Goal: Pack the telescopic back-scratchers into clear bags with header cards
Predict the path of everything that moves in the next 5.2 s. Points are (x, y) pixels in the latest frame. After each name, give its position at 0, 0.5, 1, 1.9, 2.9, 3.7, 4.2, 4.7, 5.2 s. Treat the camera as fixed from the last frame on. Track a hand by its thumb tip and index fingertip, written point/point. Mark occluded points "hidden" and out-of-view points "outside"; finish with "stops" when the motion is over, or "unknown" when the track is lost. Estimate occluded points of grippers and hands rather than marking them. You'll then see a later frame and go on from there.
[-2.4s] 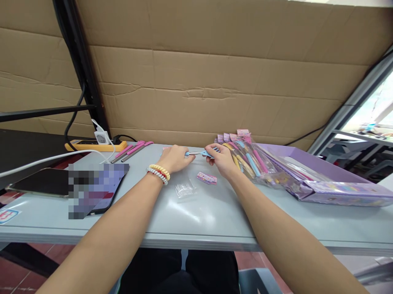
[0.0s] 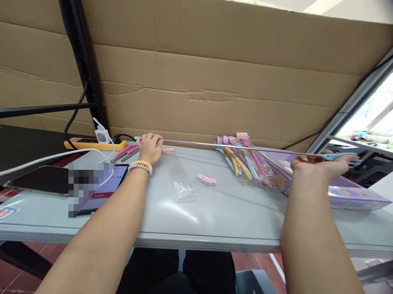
blue telescopic back-scratcher: (236, 147) (226, 151) (225, 146) (208, 149) (242, 155) (236, 153) (220, 144) (209, 151) (218, 148)
blue handle grip: (139, 139) (127, 143) (146, 145) (169, 158) hidden (142, 147) (150, 150) (168, 160) (201, 153)
left hand: (160, 140)/(163, 142) (152, 136)/(153, 144) (180, 137)/(174, 149) (199, 153)/(196, 151) (162, 148)/(163, 149) (168, 150)/(167, 151) (182, 150)/(179, 151) (200, 156)/(197, 157) (206, 155)/(201, 157)
right hand: (358, 156)/(329, 155) (338, 158)/(321, 155) (305, 140)/(285, 142) (214, 139)/(203, 148) (357, 162)/(335, 160) (344, 157)/(315, 153) (276, 128)/(256, 136) (218, 144)/(205, 150) (225, 136)/(213, 148)

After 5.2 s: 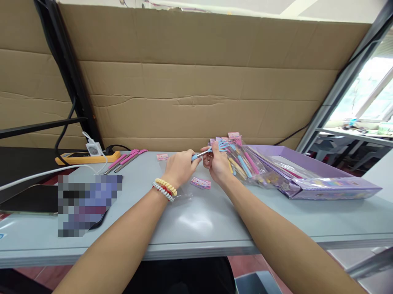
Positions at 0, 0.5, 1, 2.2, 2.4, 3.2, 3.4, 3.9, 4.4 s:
blue telescopic back-scratcher: (209, 151) (214, 152) (215, 155) (222, 157) (218, 162) (219, 166) (221, 170) (218, 170) (213, 181)
blue handle grip: (193, 158) (197, 159) (195, 163) (196, 162) (188, 165) (184, 164) (186, 165) (186, 167) (183, 168)
left hand: (199, 158)/(194, 161) (198, 161)/(199, 163) (208, 165)/(198, 170) (213, 166)/(199, 167) (203, 169)/(190, 172) (195, 168)/(189, 169) (198, 171)/(196, 167) (200, 177)/(187, 174) (189, 174)/(181, 173)

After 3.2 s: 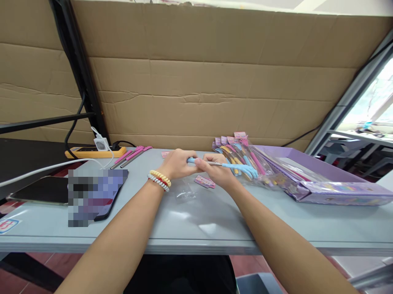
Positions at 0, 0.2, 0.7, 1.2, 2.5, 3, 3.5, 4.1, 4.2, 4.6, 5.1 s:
blue telescopic back-scratcher: (225, 165) (226, 169) (224, 169) (219, 179) (234, 163) (229, 163) (226, 160) (224, 152) (200, 145) (173, 149) (148, 152)
blue handle grip: (191, 161) (192, 162) (192, 164) (189, 165) (153, 150) hidden hidden (135, 156) stops
left hand: (200, 166)/(194, 166) (203, 169)/(201, 165) (205, 175)/(192, 172) (194, 172)/(185, 170) (151, 156)/(149, 153) (149, 158)/(149, 156) (154, 159)/(149, 157) (200, 159)/(202, 165) (185, 153)/(187, 157) unknown
right hand: (194, 161)/(211, 169) (195, 159)/(208, 172) (194, 161)/(204, 177) (193, 169)/(204, 180) (207, 162)/(206, 169) (205, 160)/(205, 170) (202, 157)/(207, 167) (204, 151)/(206, 157) (206, 148)/(205, 155) (202, 150)/(200, 161) (199, 154)/(198, 166)

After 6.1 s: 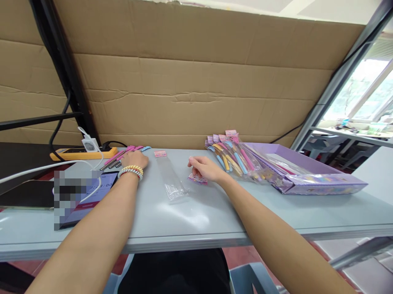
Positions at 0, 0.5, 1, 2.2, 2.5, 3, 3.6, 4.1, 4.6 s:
clear plastic bag: (170, 176) (170, 176) (172, 180) (189, 218) (190, 230) (204, 230) (182, 233) (171, 228) (172, 223)
pink header card: (160, 154) (160, 154) hidden (182, 167) (186, 172) (188, 170) (187, 171) (187, 172) (190, 169)
left hand: (143, 157)/(139, 157) (143, 157)/(139, 156) (165, 155)/(162, 155) (182, 168)/(182, 159) (186, 168)/(190, 160) (189, 165)/(190, 158) (190, 164)/(190, 161) (193, 158)/(192, 162) (188, 170)/(192, 157)
right hand: (188, 157)/(189, 168) (191, 155)/(192, 167) (193, 179)/(203, 175) (194, 167)/(197, 168) (191, 169)/(193, 163) (195, 174)/(190, 164) (192, 176)/(187, 164) (196, 167)/(191, 163) (201, 162)/(200, 157)

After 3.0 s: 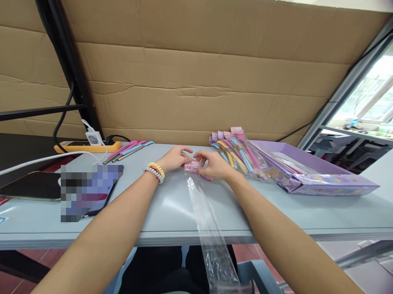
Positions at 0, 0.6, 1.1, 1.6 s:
clear plastic bag: (209, 227) (186, 229) (175, 224) (176, 219)
left hand: (193, 161)/(194, 154) (195, 160)/(194, 157) (197, 155)/(196, 159) (192, 167)/(196, 154)
right hand: (199, 170)/(194, 160) (196, 172)/(191, 160) (200, 164)/(195, 159) (205, 159)/(204, 154)

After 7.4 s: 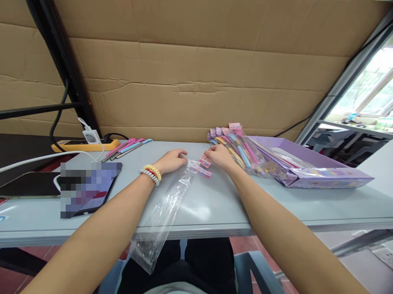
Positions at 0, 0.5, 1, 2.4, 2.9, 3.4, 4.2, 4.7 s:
clear plastic bag: (164, 214) (170, 205) (175, 211) (201, 118) (295, 148) (295, 157) stops
pink header card: (205, 161) (202, 165) (201, 170) stops
left hand: (187, 162)/(188, 156) (182, 155)/(184, 148) (186, 154)/(186, 149) (159, 126)/(157, 130) (176, 139)/(173, 138) (181, 145)/(179, 144) (186, 165)/(186, 165) (187, 167)/(188, 163)
right hand: (207, 154)/(210, 158) (205, 157)/(207, 162) (200, 154)/(202, 160) (208, 143)/(211, 145) (298, 133)/(282, 128) (290, 130)/(291, 126) (210, 156)/(211, 154) (226, 146)/(227, 144)

